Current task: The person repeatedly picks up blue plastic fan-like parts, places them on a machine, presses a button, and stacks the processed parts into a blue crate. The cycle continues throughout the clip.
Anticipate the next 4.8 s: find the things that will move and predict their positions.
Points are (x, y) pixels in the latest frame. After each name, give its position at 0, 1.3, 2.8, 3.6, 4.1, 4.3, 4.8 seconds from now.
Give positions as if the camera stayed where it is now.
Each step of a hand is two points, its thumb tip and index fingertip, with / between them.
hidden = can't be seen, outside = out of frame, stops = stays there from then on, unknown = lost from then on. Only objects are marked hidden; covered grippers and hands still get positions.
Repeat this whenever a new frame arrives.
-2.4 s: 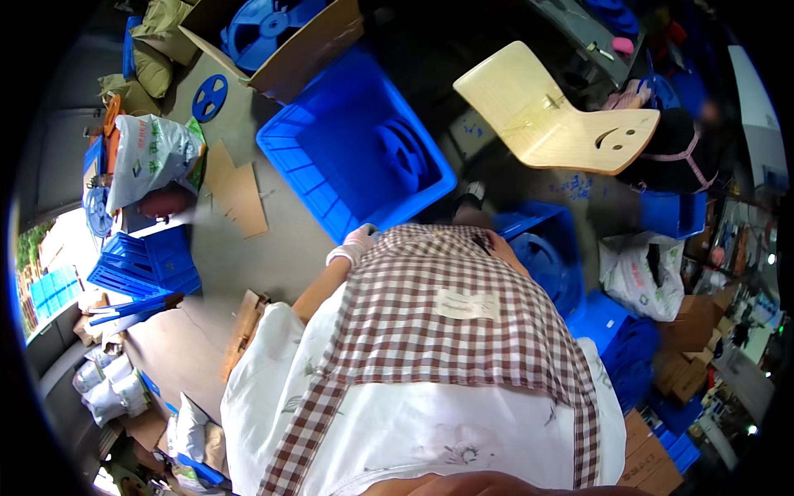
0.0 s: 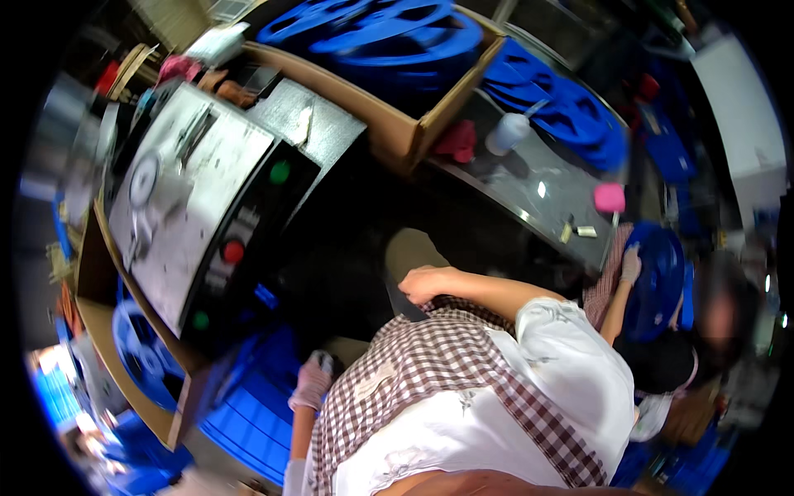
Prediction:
blue plastic reel half: (143, 347) (152, 348) (223, 412) (247, 368) (173, 200) (172, 197) (164, 197)
blue plastic reel half: (397, 33) (454, 36) (233, 374) (236, 338) (149, 186) stops
right hand: (412, 299)/(412, 295) (455, 28)/(464, 12) (259, 377)/(206, 320) (279, 343)/(216, 275) (143, 173)/(133, 136) (145, 175)/(133, 145) (285, 146)/(275, 88)

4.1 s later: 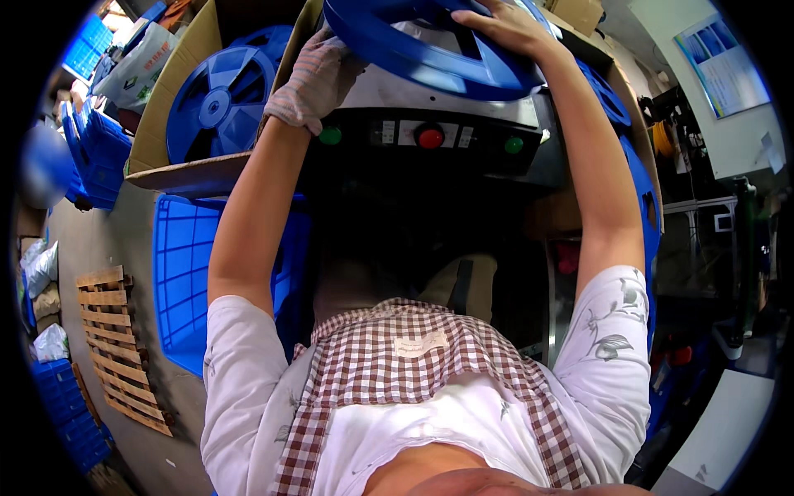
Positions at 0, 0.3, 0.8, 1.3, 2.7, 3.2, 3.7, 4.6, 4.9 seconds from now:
blue plastic reel half: (428, 56) (417, 51) (431, 46) (431, 46) (431, 46) (435, 27) (152, 331) (255, 323) (255, 323)
blue plastic reel half: (434, 25) (422, 22) (434, 25) (434, 25) (434, 25) (440, 5) (127, 324) (242, 321) (242, 321)
blue plastic reel half: (643, 198) (643, 198) (643, 198) (643, 198) (625, 187) (701, 249) (529, 188) (485, 128) (556, 125)
left hand: (364, 57)/(377, 40) (357, 65)/(374, 49) (329, 135)/(294, 97) (385, 246)/(388, 229) (361, 125)/(391, 107) (345, 20)/outside (78, 369)/(68, 348) (220, 274)/(219, 275) (192, 129)/(183, 92)
right hand: (456, 16)/outside (435, 16)/outside (523, 136)/(555, 101) (431, 249)/(429, 243) (635, 203)/(650, 184) (687, 255)/(680, 229) (606, 215)/(557, 199) (592, 180)/(511, 156) (631, 204)/(565, 157)

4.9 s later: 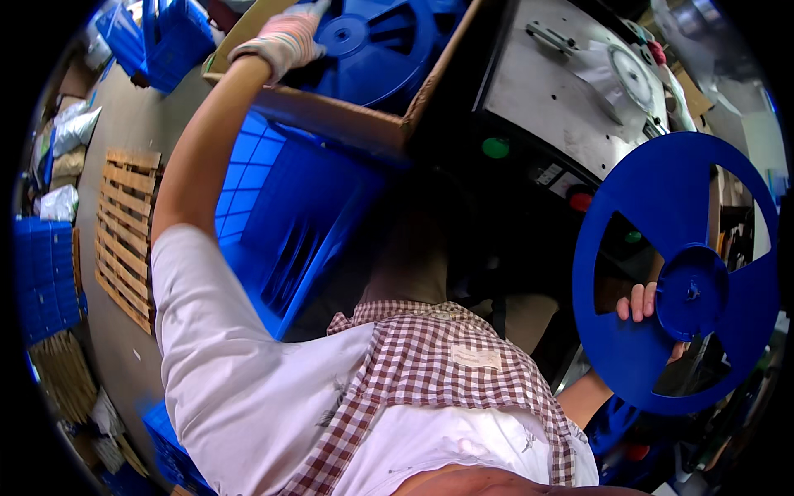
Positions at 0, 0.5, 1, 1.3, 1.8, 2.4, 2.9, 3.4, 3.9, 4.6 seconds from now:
blue plastic reel half: (347, 37) outside (480, 206) (526, 224) (561, 212) (598, 229) (613, 232) (563, 220) (602, 80) (602, 75)
blue plastic reel half: (685, 283) (677, 266) (650, 298) (604, 262) (635, 270) (659, 260) (685, 278) (617, 205) (617, 56) (616, 58)
left hand: (321, 43)/outside (279, 11)/outside (513, 260)/(518, 191) (595, 299)/(596, 230) (596, 274)/(593, 209) (614, 285)/(612, 196) (623, 289)/(629, 194) (552, 206)/(561, 179) (538, 27)/(546, 15) (469, 107)/(461, 58)
right hand: (683, 350)/(663, 287) (658, 298)/(705, 290) (626, 300)/(645, 241) (613, 300)/(634, 232) (619, 283)/(634, 222) (616, 268)/(640, 212) (631, 295)/(659, 226) (647, 274)/(679, 206) (634, 65)/(638, 39) (630, 194)/(669, 176)

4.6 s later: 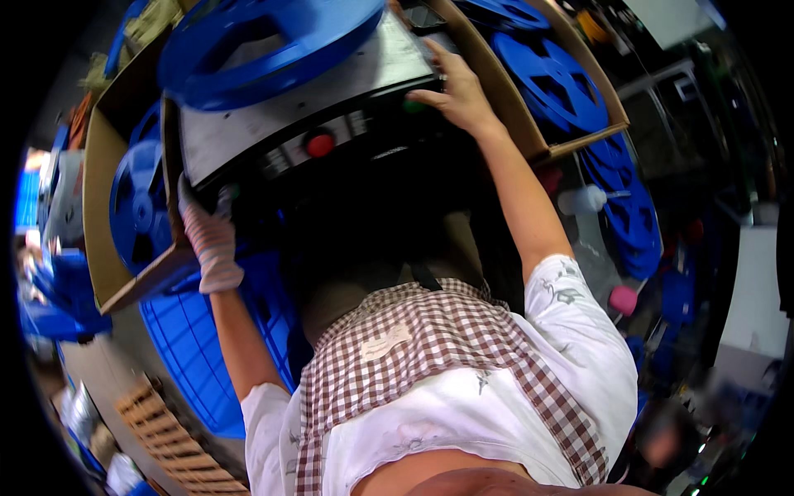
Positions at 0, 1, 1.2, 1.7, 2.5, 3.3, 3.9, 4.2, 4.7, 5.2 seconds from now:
blue plastic crate: (217, 341) (217, 341) (217, 341) (217, 341) (217, 341) (234, 342) (236, 350) stops
blue plastic reel half: (275, 52) (282, 44) (279, 47) (154, 167) (258, 345) (260, 369) (260, 369) (260, 369) (260, 369) hidden
blue plastic reel half: (270, 27) (276, 20) (272, 24) (148, 165) (246, 351) (249, 375) (249, 375) (249, 375) (249, 375) hidden
blue plastic reel half: (141, 211) (141, 211) (141, 211) (141, 211) (141, 211) (141, 211) (141, 211) (165, 189) (106, 221) (233, 334)
blue plastic reel half: (552, 81) (607, 105) (639, 152) (627, 159) (567, 175) (575, 150) (591, 132) (628, 160) (606, 139) (320, 279)
left hand: (225, 188)/(187, 169) (246, 87)/(251, 43) (234, 78)/(249, 45) (88, 223)/(74, 197) (256, 358)/(251, 353) (288, 375)/(290, 378) (171, 284)/(170, 276) (138, 221)/(130, 181) (86, 206)/(72, 190) (328, 355)/(265, 268)
right hand: (406, 97)/(428, 40) (612, 124)/(611, 103) (627, 180)/(613, 152) (621, 206)/(593, 145) (631, 243)/(511, 171) (601, 217)/(533, 148) (605, 205)/(552, 139) (626, 221)/(590, 166) (613, 219)/(550, 152) (363, 294)/(341, 187)

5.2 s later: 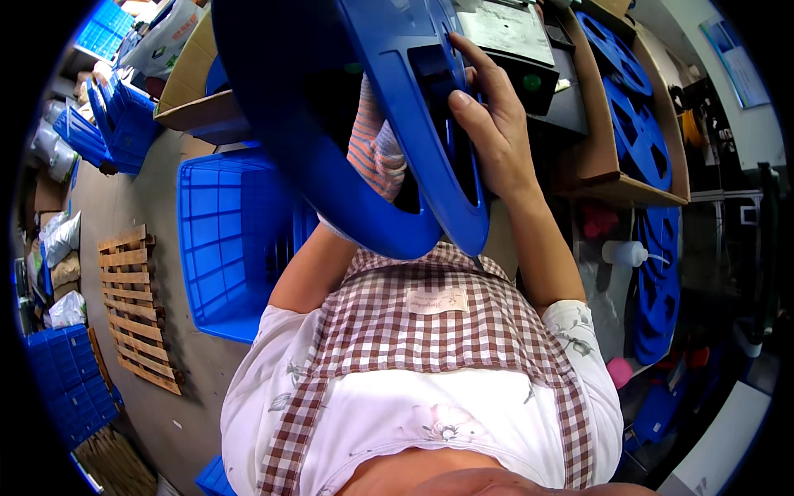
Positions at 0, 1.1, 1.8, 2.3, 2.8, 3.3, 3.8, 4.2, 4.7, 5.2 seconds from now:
blue plastic reel half: (316, 105) (402, 88) (442, 12) (435, 2) outside outside outside outside (141, 172) (258, 265)
blue plastic reel half: (419, 87) (516, 81) outside outside outside outside outside outside (126, 165) (243, 266)
blue plastic reel half: (638, 136) (638, 136) (638, 136) (638, 136) (638, 136) (629, 145) (691, 164) (686, 213) (691, 197) (673, 116)
left hand: (410, 114)/(395, 46) (432, 105)/(434, 67) outside outside (346, 68)/(318, 35) (347, 31)/(346, 1) outside outside (86, 146)/(93, 133) (230, 279)/(226, 270)
right hand: (451, 99)/(457, 45) (468, 101)/(472, 49) outside outside (521, 79)/(551, 45) (624, 142)/(643, 144) (680, 187)/(681, 176) (669, 234)/(655, 207) (682, 236)/(662, 189) (681, 174)/(638, 124)

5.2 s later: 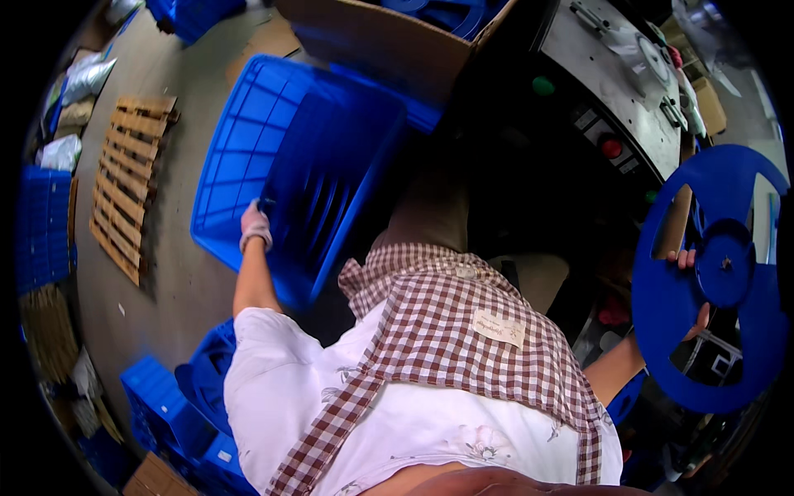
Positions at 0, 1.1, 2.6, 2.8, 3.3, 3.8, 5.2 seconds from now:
blue plastic reel half: (295, 211) (302, 191) hidden hidden hidden hidden hidden
blue plastic reel half: (280, 205) (291, 183) hidden hidden hidden hidden hidden
blue plastic reel half: hidden outside (566, 129) (571, 134) (572, 149) (607, 84) (610, 92)
blue plastic reel half: (720, 270) (718, 281) (716, 264) (714, 255) (678, 151) (648, 65) (636, 70)
left hand: (259, 210)/(258, 200) outside (628, 206)/(631, 154) (626, 207)/(631, 160) (563, 110)/(579, 115) (548, 12)/(558, 9) (549, 127)/(572, 115)
right hand: (706, 308)/(695, 263) (712, 310)/(696, 268) (657, 213)/(665, 166) (653, 209)/(664, 163) (668, 195)/(674, 141) (648, 73)/(653, 56) (646, 72)/(652, 60)

